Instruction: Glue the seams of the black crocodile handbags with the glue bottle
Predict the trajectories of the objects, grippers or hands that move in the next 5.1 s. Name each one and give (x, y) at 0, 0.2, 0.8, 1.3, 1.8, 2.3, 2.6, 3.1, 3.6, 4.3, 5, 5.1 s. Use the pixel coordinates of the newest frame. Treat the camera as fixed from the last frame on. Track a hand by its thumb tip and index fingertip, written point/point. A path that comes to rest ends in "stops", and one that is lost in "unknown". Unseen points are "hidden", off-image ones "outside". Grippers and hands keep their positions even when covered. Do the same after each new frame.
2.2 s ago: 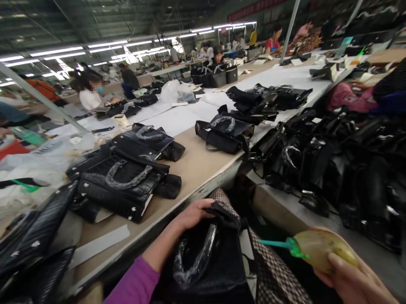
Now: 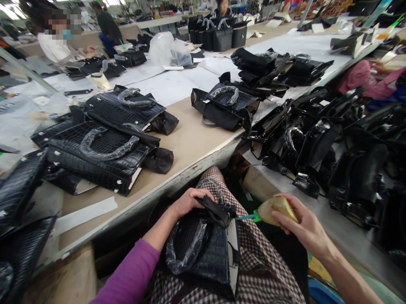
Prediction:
black crocodile handbag: (203, 247) (205, 248) (204, 248) (205, 248) (206, 248) (206, 248) (206, 248) (206, 248) (215, 226) (206, 221) (206, 226) (207, 224)
yellowish glue bottle with green nozzle: (275, 211) (278, 217) (277, 216) (286, 244) (282, 228) (279, 225) (284, 232) (284, 230) (320, 230) (292, 225) (287, 219) (287, 221)
left hand: (209, 209)/(211, 208) (210, 209)/(211, 209) (210, 209)/(212, 209) (209, 209)/(212, 209) (210, 209)/(213, 208) (210, 210)/(213, 208) (209, 209)/(213, 208) (209, 208)/(214, 208) (203, 199)/(211, 201) (194, 228)/(215, 230) (198, 234)/(217, 240) (198, 232)/(217, 238)
right hand: (274, 209)/(276, 199) (276, 214)/(276, 204) (276, 215)/(278, 204) (285, 236)/(281, 223) (281, 227)/(282, 215) (279, 224)/(280, 213) (282, 228)/(281, 216) (284, 230)/(283, 215) (325, 229)/(313, 214) (292, 228)/(297, 212) (286, 221)/(289, 206) (285, 223)/(287, 208)

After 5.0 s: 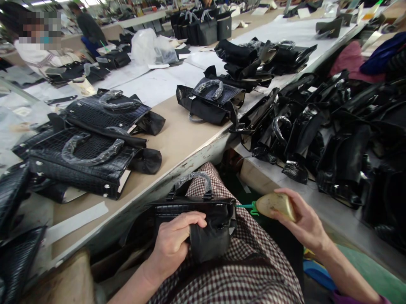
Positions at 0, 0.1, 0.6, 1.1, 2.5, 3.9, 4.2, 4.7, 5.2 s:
black crocodile handbag: (193, 221) (194, 220) (193, 218) (193, 219) (192, 226) stops
yellowish glue bottle with green nozzle: (274, 207) (273, 209) (274, 209) (273, 213) (278, 224) (279, 235) (279, 236) (279, 237) (280, 246)
left hand: (185, 230)/(204, 233) (186, 228)/(204, 232) (185, 227)/(203, 229) (187, 226)/(202, 229) (180, 238)/(192, 251) (185, 247)/(202, 252) (185, 243)/(201, 248) stops
right hand: (273, 209)/(275, 195) (272, 211)/(274, 197) (273, 213)/(276, 197) (272, 215)/(275, 200) (276, 223)/(282, 213) (278, 231)/(280, 225) (280, 232)/(283, 226) (278, 230)/(280, 227) (281, 242)/(279, 233)

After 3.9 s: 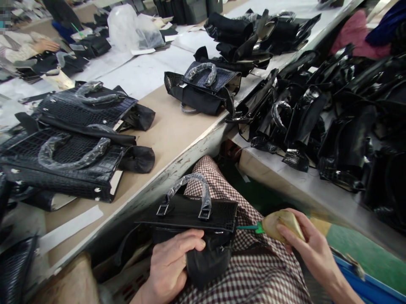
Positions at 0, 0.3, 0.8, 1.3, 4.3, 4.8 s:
yellowish glue bottle with green nozzle: (281, 226) (281, 226) (282, 228) (283, 237) hidden (298, 198)
right hand: (280, 223)/(282, 215) (282, 223)/(284, 216) (281, 222)/(282, 218) (284, 233)/(280, 223) unknown

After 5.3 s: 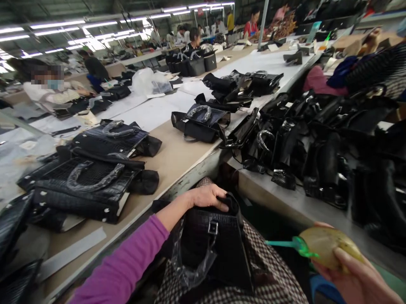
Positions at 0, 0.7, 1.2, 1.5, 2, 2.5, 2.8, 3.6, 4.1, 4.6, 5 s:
black crocodile handbag: (209, 245) (213, 247) (213, 248) (212, 249) (213, 248) (214, 247) (213, 247) (213, 248) (214, 250) (205, 241) (202, 249)
yellowish glue bottle with green nozzle: (327, 247) (304, 240) (297, 236) (303, 250) (299, 241) (304, 251) (300, 239) (305, 257) (348, 248) (328, 262) (290, 249)
left hand: (230, 215)/(232, 214) (226, 211)/(223, 214) (225, 211)/(224, 212) (226, 211)/(224, 212) (226, 211)/(224, 213) (227, 211)/(224, 213) (226, 211)/(223, 213) (228, 211)/(224, 213) (216, 211)/(220, 214) (217, 219)/(225, 226) (216, 233)/(226, 237)
right hand: (332, 244)/(320, 228) (303, 240)/(302, 220) (294, 239)/(291, 216) (299, 253)/(293, 227) (299, 249)/(296, 223) (302, 257)/(296, 230) (298, 245)/(296, 221) (302, 263)/(293, 236) (358, 244)/(337, 228) (326, 260)/(323, 241) (289, 249)/(290, 233)

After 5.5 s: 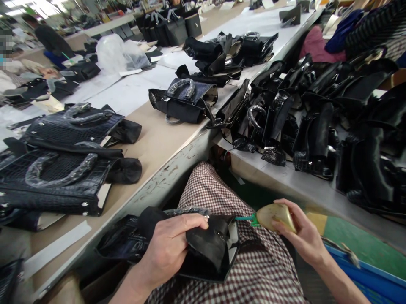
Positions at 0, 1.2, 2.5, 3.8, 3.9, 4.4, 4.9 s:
black crocodile handbag: (181, 247) (180, 252) (179, 256) stops
yellowish glue bottle with green nozzle: (275, 218) (277, 219) (277, 222) (283, 235) (283, 235) (279, 235) (285, 232)
left hand: (193, 231)/(206, 232) (194, 236)/(208, 238) (194, 250)/(204, 245) (191, 244)/(206, 243) stops
right hand: (274, 220)/(277, 204) (276, 220)/(278, 205) (274, 220)/(274, 208) (280, 231)/(281, 218) (280, 232)/(281, 218) (274, 234)/(276, 219) (281, 230)/(285, 216)

